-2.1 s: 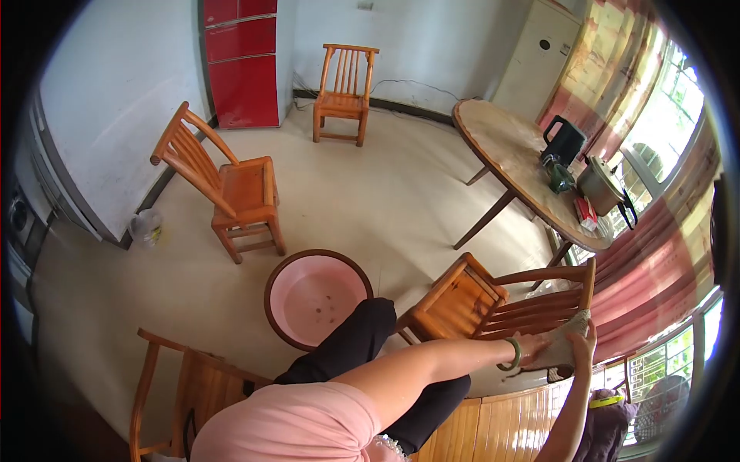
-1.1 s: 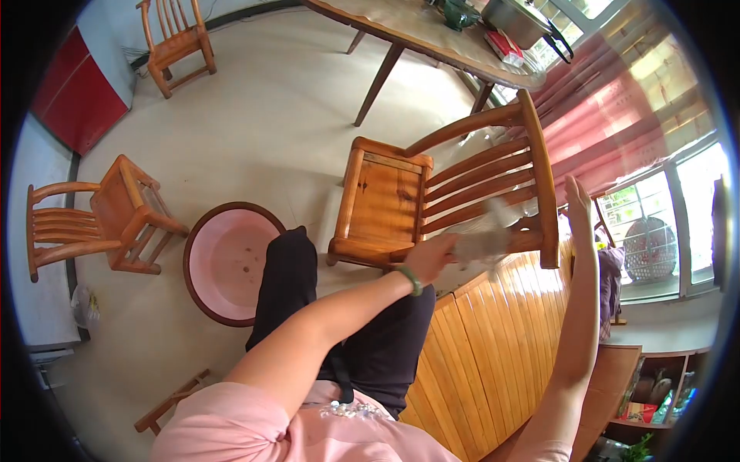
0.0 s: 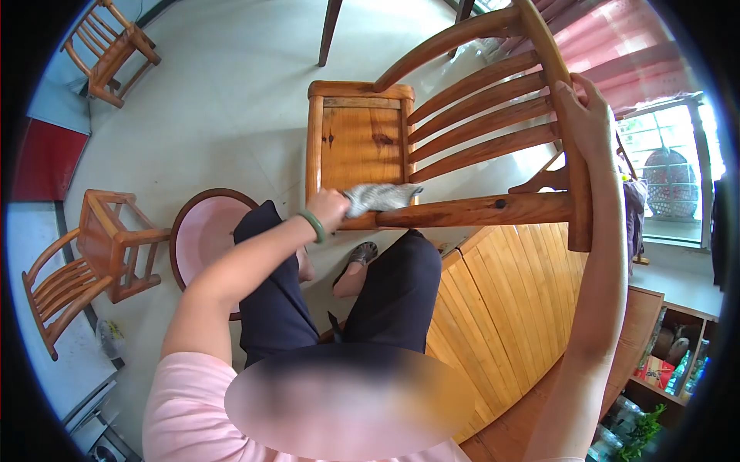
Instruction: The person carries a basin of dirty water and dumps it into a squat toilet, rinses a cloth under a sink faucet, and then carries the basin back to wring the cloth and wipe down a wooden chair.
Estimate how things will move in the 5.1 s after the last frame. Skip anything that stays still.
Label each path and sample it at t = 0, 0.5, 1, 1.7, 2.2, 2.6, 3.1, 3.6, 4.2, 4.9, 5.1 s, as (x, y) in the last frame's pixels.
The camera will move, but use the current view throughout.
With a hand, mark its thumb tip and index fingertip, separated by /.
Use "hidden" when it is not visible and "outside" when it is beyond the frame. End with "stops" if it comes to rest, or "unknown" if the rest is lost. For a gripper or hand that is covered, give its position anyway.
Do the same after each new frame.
grey cleaning cloth: (377, 199) (373, 129) (368, 149) (389, 141) (365, 109) (364, 113) (379, 141) (375, 110) (383, 176) (383, 182) (373, 184)
left hand: (336, 214)/(341, 210) (370, 147)/(386, 144) (357, 165)/(378, 163) (386, 158)/(402, 153) (363, 119)/(371, 116) (379, 122)/(381, 113) (390, 145)/(402, 138) (400, 116)/(403, 112) (390, 191)/(403, 193) (406, 193)/(404, 193) (386, 200)/(390, 198)

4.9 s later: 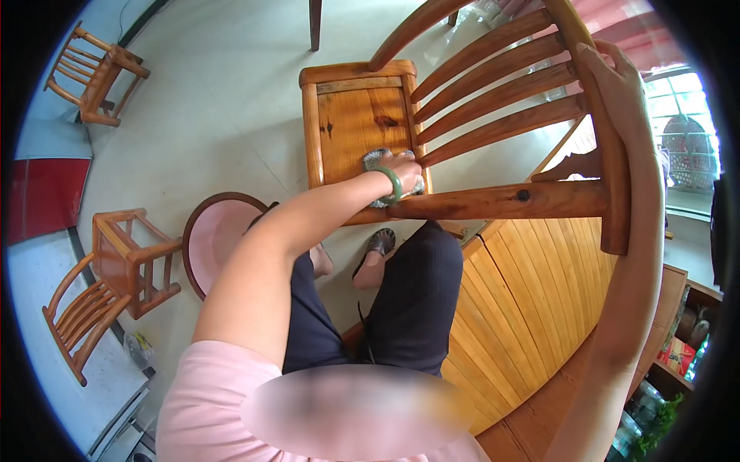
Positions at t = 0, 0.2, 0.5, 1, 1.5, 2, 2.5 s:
grey cleaning cloth: (391, 169) (380, 172) (344, 172) (366, 180) (331, 122) (311, 96) (341, 179)
left hand: (417, 179)/(416, 179) (396, 188)/(400, 186) (342, 188)/(347, 187) (373, 198)/(382, 199) (313, 139)/(318, 140) (329, 107)/(327, 103) (341, 185)/(342, 182)

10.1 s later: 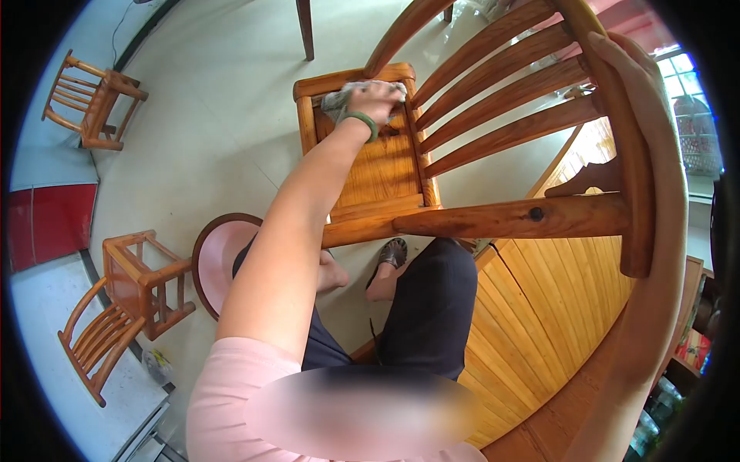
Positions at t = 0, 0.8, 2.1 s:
grey cleaning cloth: (358, 98) (319, 143) (376, 95)
left hand: (379, 109)/(393, 95) (314, 124)/(315, 112) (390, 101)/(404, 79)

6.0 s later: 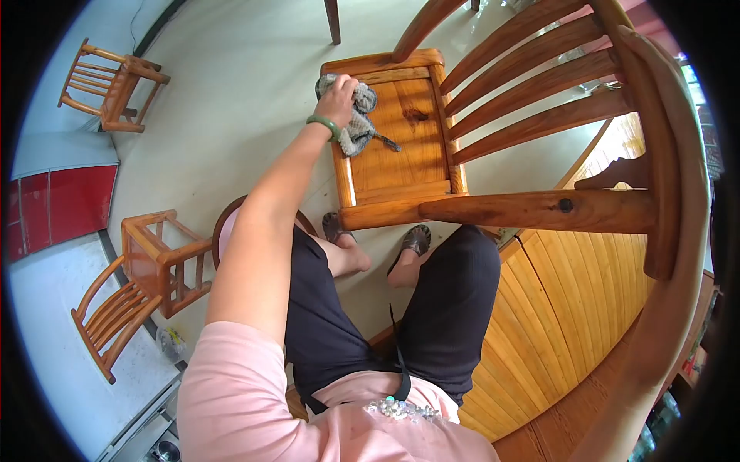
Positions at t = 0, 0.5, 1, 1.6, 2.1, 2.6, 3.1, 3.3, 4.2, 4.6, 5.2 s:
grey cleaning cloth: (351, 113) (352, 102) (358, 153) (394, 220) (621, 77) (420, 177) hidden (667, 217) (501, 1) (417, 48) outside
left hand: (349, 99)/(355, 86) (354, 84)/(352, 81) (369, 154)/(369, 146) (396, 207)/(400, 200) (616, 102)/(613, 60) (404, 161)/(415, 149) (348, 157)/(332, 140) (353, 174)/(327, 161) (356, 172)/(325, 168) stops

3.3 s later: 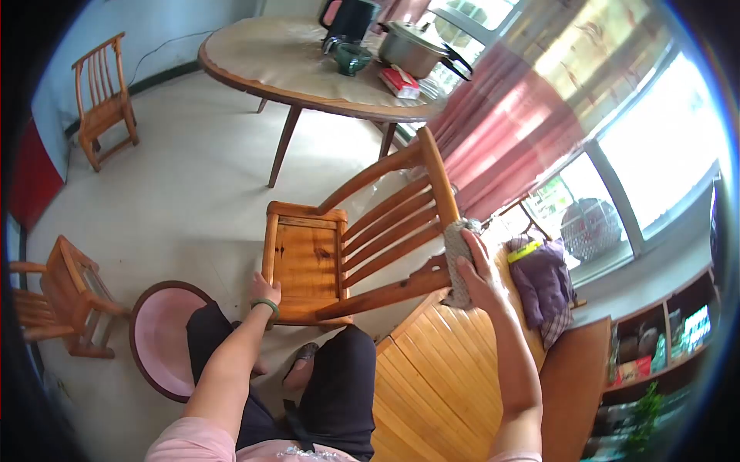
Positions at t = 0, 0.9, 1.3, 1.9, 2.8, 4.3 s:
grey cleaning cloth: (460, 261) (387, 180) (332, 205) (384, 158) (372, 246) (353, 256)
right hand: (459, 262)/(466, 232) (372, 159)/(377, 159) (309, 206)/(313, 204) (393, 165)/(387, 155) (387, 249)/(383, 246) (353, 264)/(352, 260)

